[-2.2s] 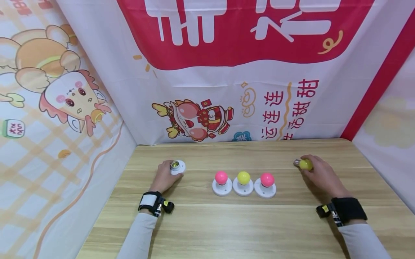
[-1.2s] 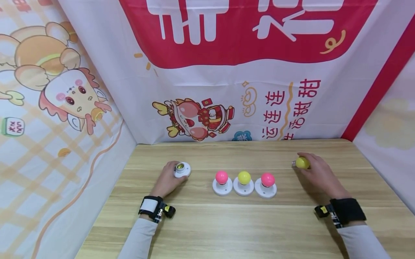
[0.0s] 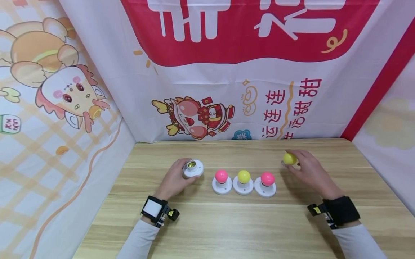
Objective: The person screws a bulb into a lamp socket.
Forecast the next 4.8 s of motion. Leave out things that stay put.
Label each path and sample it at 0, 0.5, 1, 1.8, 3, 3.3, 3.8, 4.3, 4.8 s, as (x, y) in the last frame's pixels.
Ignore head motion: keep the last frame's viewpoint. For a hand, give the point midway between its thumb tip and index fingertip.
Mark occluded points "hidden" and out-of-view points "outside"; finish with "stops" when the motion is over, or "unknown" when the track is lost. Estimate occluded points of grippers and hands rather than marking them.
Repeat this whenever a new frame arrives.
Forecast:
white lamp socket: (193, 169) (199, 169) (205, 171) (216, 174) (231, 178) (236, 179) (239, 184) (240, 186) (241, 188)
yellow light bulb: (289, 159) (283, 158) (277, 158) (269, 161) (254, 164) (248, 166) (244, 170) (243, 172) (244, 174)
left hand: (192, 168) (197, 169) (203, 172) (215, 175) (230, 180) (235, 180) (239, 181) (240, 183) (241, 186)
right hand: (284, 158) (278, 157) (270, 158) (262, 161) (246, 164) (243, 167) (238, 170) (237, 174) (238, 175)

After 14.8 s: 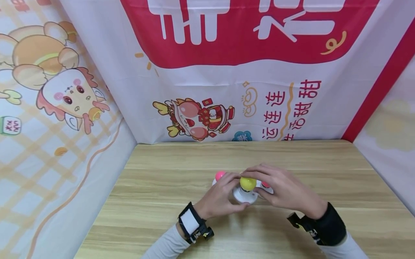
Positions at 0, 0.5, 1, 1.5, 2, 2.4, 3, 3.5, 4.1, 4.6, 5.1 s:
white lamp socket: (245, 195) (245, 195) (246, 195) (244, 192) (245, 190) (245, 188) (236, 184) (222, 184) (209, 183) (204, 184) (202, 186)
yellow light bulb: (248, 183) (248, 182) (249, 182) (248, 179) (250, 176) (249, 174) (239, 170) (224, 170) (210, 170) (204, 172) (201, 176)
left hand: (245, 193) (245, 193) (245, 192) (246, 189) (247, 187) (247, 185) (237, 181) (222, 182) (208, 180) (204, 181) (201, 181)
right hand: (244, 184) (245, 184) (242, 184) (243, 182) (242, 178) (242, 176) (235, 170) (220, 171) (206, 172) (200, 173) (198, 176)

